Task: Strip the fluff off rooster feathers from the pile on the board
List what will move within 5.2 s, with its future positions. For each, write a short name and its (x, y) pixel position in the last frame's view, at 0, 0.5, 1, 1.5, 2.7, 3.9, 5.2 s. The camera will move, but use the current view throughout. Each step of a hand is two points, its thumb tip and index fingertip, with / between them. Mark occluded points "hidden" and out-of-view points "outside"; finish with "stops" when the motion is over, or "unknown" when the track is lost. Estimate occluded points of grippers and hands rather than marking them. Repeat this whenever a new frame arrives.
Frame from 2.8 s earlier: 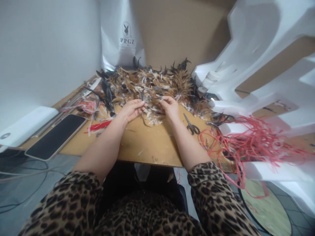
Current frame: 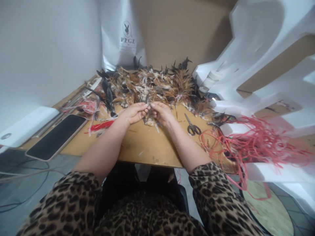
small bunch of brown and black rooster feathers: (147, 100) (150, 101) (147, 101) (142, 98) (147, 100) (151, 107) (141, 95)
left hand: (148, 107)/(148, 106) (151, 108)/(151, 108) (149, 107)/(148, 108) (146, 104)/(145, 105) (150, 107)/(146, 106) (152, 114)/(150, 112) (143, 100)/(141, 100)
right hand: (152, 104)/(153, 106) (151, 105)/(154, 108) (150, 107)/(151, 109) (146, 121)/(145, 121) (152, 110)/(152, 110) (154, 113)/(155, 114) (150, 115)/(151, 116)

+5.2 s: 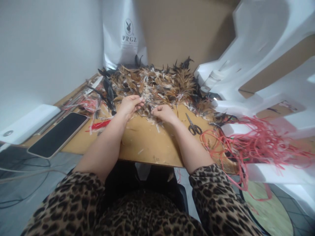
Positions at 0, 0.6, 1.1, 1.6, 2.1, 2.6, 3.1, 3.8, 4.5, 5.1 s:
small bunch of brown and black rooster feathers: (142, 94) (147, 99) (148, 99) (150, 102) (151, 103) (149, 99) (143, 91) (146, 96) (149, 99) (151, 100)
brown rooster feather with dark tip: (152, 113) (154, 99) (154, 97) (155, 97) (157, 100) (165, 96) (149, 100) (151, 104) (155, 97) hidden
left hand: (144, 99)/(142, 99) (150, 106)/(149, 106) (151, 107)/(150, 107) (153, 108)/(150, 109) (154, 111)/(152, 110) (151, 105)/(149, 105) (144, 100)/(143, 98) (148, 103)/(145, 104) (152, 107)/(151, 107) (154, 109)/(152, 109)
right hand: (151, 114)/(152, 115) (154, 103)/(154, 105) (153, 103)/(153, 104) (160, 99)/(160, 100) (162, 99)/(163, 101) (171, 94)/(170, 94) (153, 102)/(153, 103) (154, 106)/(154, 109) (154, 102)/(157, 103) (153, 103)/(155, 104)

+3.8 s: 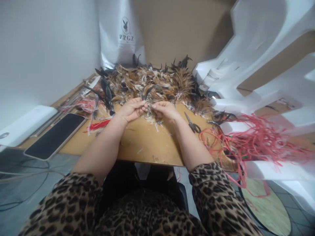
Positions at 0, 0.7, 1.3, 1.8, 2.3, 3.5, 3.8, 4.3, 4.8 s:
small bunch of brown and black rooster feathers: (144, 96) (147, 98) (149, 99) (149, 99) (150, 99) (153, 101) (154, 102) (151, 101) (150, 100)
brown rooster feather with dark tip: (149, 104) (153, 96) hidden hidden hidden hidden hidden hidden hidden
left hand: (146, 103)/(143, 104) (150, 106)/(149, 106) (152, 108)/(151, 108) (153, 108)/(152, 109) (153, 108)/(151, 110) (155, 109)/(153, 110) (156, 110)/(154, 111) (154, 107)/(151, 109) (152, 106)/(151, 108)
right hand: (152, 105)/(153, 109) (152, 101)/(155, 103) (151, 102)/(153, 104) (151, 102)/(154, 106) (151, 102)/(154, 105) (156, 104)/(160, 107) (155, 104)/(158, 108) (156, 122)/(158, 122) (159, 118)/(159, 119)

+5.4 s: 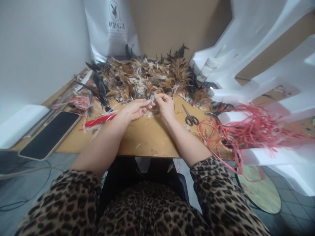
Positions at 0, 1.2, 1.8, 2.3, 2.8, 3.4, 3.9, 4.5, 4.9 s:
golden brown rooster feather: hidden (150, 112) (156, 104) (154, 95) (153, 96) hidden hidden hidden hidden
left hand: (150, 102)/(152, 102) (147, 100)/(146, 101) (149, 102)/(145, 104) (148, 100)/(145, 101) (150, 98)/(145, 98) (154, 103)/(152, 105) (154, 105)/(153, 107) (156, 107)/(155, 109) (151, 101)/(150, 102)
right hand: (155, 94)/(155, 98) (151, 113)/(150, 113) (156, 107)/(155, 107) (159, 98)/(159, 95) (152, 97)/(154, 102) (154, 98)/(156, 102) (154, 98)/(156, 101) (153, 100)/(157, 106) (149, 104)/(150, 98)

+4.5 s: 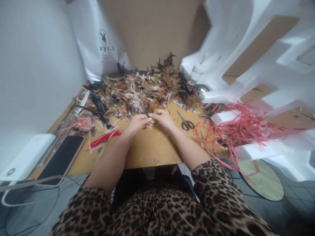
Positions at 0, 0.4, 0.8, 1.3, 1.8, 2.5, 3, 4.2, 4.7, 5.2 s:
small bunch of brown and black rooster feathers: (150, 109) (144, 107) (145, 108) (147, 109) (145, 107) (140, 107) (143, 108) (147, 110) (142, 107) (142, 107)
left hand: (153, 119)/(152, 121) (147, 114)/(147, 115) (148, 115)/(148, 116) (151, 116)/(150, 118) (147, 114)/(146, 117) (142, 114)/(142, 114) (145, 115)/(144, 117) (150, 117)/(149, 119) (144, 113)/(142, 116) (146, 114)/(143, 117)
right hand: (149, 114)/(154, 118) (146, 118)/(146, 112) (148, 117)/(147, 113) (149, 113)/(150, 114) (150, 118)/(150, 117) (153, 116)/(151, 116) (154, 112)/(152, 112) (149, 113)/(152, 116) (154, 121)/(153, 121) (154, 119)/(153, 120)

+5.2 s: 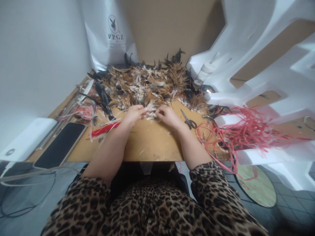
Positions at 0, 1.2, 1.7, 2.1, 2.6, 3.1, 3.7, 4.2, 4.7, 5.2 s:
small bunch of brown and black rooster feathers: (147, 101) (141, 98) (147, 101) (150, 104) (151, 105) (143, 97) (144, 98) (147, 101) (147, 99) (149, 100)
pale tan rooster feather: (154, 115) (151, 109) (153, 106) (155, 105) hidden hidden hidden hidden hidden hidden
gray-brown rooster feather: hidden hidden hidden hidden hidden hidden (152, 115) (154, 111) (154, 107) (154, 108)
left hand: (150, 109)/(146, 112) (143, 103)/(139, 106) (150, 107)/(146, 109) (150, 109)/(150, 111) (154, 112)/(152, 113) (145, 104)/(143, 106) (145, 104)/(144, 106) (148, 109)/(148, 109) (148, 107)/(147, 109) (150, 109)/(150, 110)
right hand: (158, 114)/(156, 115) (154, 109)/(155, 112) (153, 108)/(153, 109) (155, 107)/(156, 109) (153, 109)/(154, 109) (154, 115)/(154, 116) (152, 115)/(151, 116) (157, 110)/(153, 109) (157, 107)/(156, 107) (156, 106)/(158, 110)

